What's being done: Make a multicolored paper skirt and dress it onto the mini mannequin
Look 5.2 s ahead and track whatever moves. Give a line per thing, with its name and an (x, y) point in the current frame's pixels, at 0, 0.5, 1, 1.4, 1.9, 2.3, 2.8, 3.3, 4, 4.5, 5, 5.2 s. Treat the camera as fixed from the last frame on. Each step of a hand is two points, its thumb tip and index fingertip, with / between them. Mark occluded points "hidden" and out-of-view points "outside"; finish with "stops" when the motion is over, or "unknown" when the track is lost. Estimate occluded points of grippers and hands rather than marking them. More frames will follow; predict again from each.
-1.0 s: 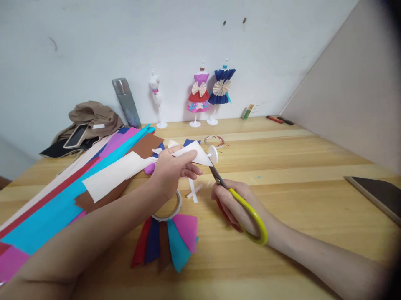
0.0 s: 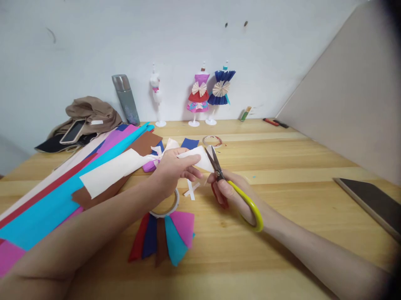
scissors with yellow and red handles: (229, 188) (229, 190) (226, 189) (232, 184) (240, 177) (245, 172) stops
small cream paper wedge: (199, 158) (200, 157) (200, 158) (200, 157) (184, 141) (197, 174) (188, 176) (197, 187) (201, 210) (205, 209) (196, 206) (199, 205)
tape roll with multicolored paper skirt attached: (162, 221) (162, 221) (162, 221) (162, 221) (162, 221) (162, 221) (162, 221) (162, 226) (172, 214) (174, 201) stops
left hand: (201, 157)/(197, 159) (203, 157)/(197, 160) (202, 156)/(196, 160) (201, 154)/(196, 158) (180, 138)/(183, 145) (197, 175)/(189, 178) (184, 171)/(177, 174) (159, 218)/(150, 217) (166, 206)/(164, 208) (164, 197)/(161, 202) stops

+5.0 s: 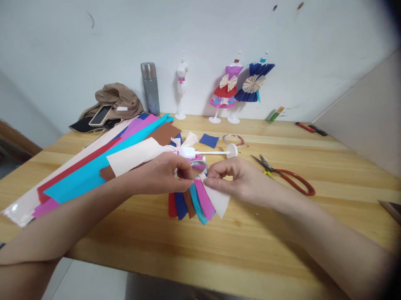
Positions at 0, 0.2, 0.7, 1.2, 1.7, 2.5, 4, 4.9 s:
small cream paper wedge: (217, 198) (221, 198) (218, 196) (213, 191) (217, 195) (213, 190) (205, 210) (206, 209)
tape roll with multicolored paper skirt attached: (192, 190) (192, 190) (192, 190) (192, 185) (192, 184) (191, 183) (182, 203) (180, 204)
left hand: (186, 184)/(185, 187) (186, 184)/(183, 187) (187, 186)/(183, 188) (187, 179)/(186, 183) (186, 178)/(185, 182) (188, 178)/(184, 182) (183, 200)/(174, 198) (178, 157)/(167, 171)
right hand: (200, 184)/(220, 191) (203, 184)/(220, 192) (203, 183)/(215, 193) (199, 175)/(216, 185) (199, 178)/(217, 186) (191, 172)/(210, 185) (196, 182)/(204, 189) (201, 182)/(188, 187)

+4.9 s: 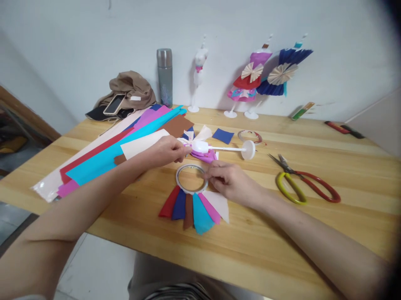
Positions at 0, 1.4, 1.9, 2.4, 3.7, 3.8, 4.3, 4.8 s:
cream crepe paper sheet: (143, 145) (137, 142) (149, 144) (147, 133) (146, 118) (145, 120) (140, 123) (143, 123)
left hand: (192, 149)/(179, 163) (166, 136)/(160, 146) (152, 136)/(153, 138) (142, 123)/(137, 126) (151, 102)/(151, 103) (151, 103)/(153, 104) (140, 127)/(141, 126) (138, 126)/(136, 125)
right hand: (213, 177)/(199, 180) (219, 160)/(214, 166) (218, 161)/(217, 171) (216, 162)/(214, 170) (217, 162)/(222, 173) (216, 162)/(221, 174) (214, 164)/(212, 172) (215, 164)/(218, 174)

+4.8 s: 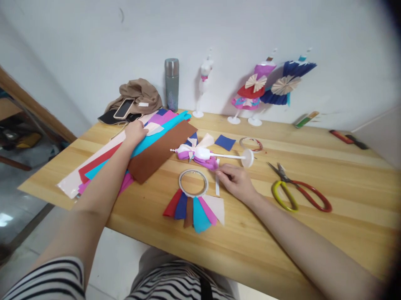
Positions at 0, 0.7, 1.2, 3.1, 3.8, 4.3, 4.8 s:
cream crepe paper sheet: (150, 128) (145, 132) (150, 127) (142, 127) (146, 128) (146, 127) (137, 126)
left hand: (146, 131)/(144, 130) (157, 137)/(153, 134) (148, 129)/(144, 129) (141, 134)/(139, 132) (139, 134)/(139, 132) (139, 135)/(140, 131) (131, 130)/(131, 127)
right hand: (215, 171)/(217, 180) (215, 171)/(214, 178) (215, 172)/(214, 179) (215, 172)/(215, 181) (225, 173)/(217, 184) (223, 169)/(217, 181) (222, 170)/(216, 181)

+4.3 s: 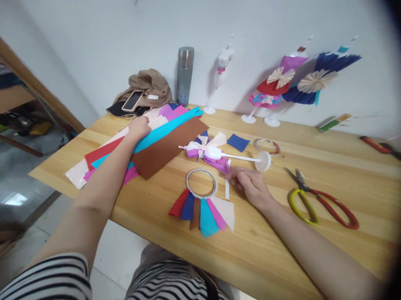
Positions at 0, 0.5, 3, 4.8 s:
cream crepe paper sheet: (154, 121) (146, 119) (141, 120) hidden
stack of brown, turquoise and magenta crepe sheets: (142, 145) (142, 145) (145, 146) (133, 138)
left hand: (147, 128)/(148, 125) (139, 123)/(139, 120) (164, 140)/(161, 121) (144, 122)/(148, 113)

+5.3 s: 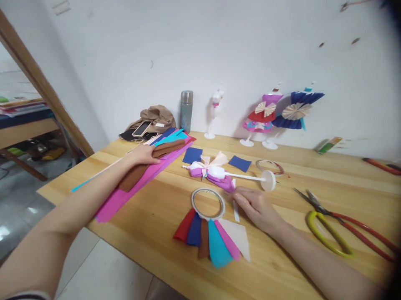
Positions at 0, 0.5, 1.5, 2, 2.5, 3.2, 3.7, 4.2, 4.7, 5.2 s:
stack of brown, turquoise and magenta crepe sheets: (141, 167) (141, 161) (132, 145) (142, 175) (136, 165) stops
navy blue paper square: (240, 163) (240, 163) (240, 163) (240, 163) (240, 163) (238, 160) (251, 145) (256, 144) (264, 134) (266, 134)
left hand: (160, 162)/(156, 150) (148, 152)/(155, 147) (139, 138)/(146, 137) (162, 168)/(159, 150) (204, 132)/(198, 145) (210, 87)/(210, 114) (238, 123)/(236, 118) (270, 147)/(256, 145) (265, 133)/(247, 137) (267, 141)/(254, 142)
right hand: (234, 192)/(237, 208) (233, 192)/(241, 209) (232, 194)/(240, 209) (249, 179)/(242, 195) (255, 176)/(243, 189) (231, 154)/(234, 154) (250, 148)/(254, 152) (266, 142)/(253, 142) (276, 132)/(273, 136) (277, 130)/(274, 135)

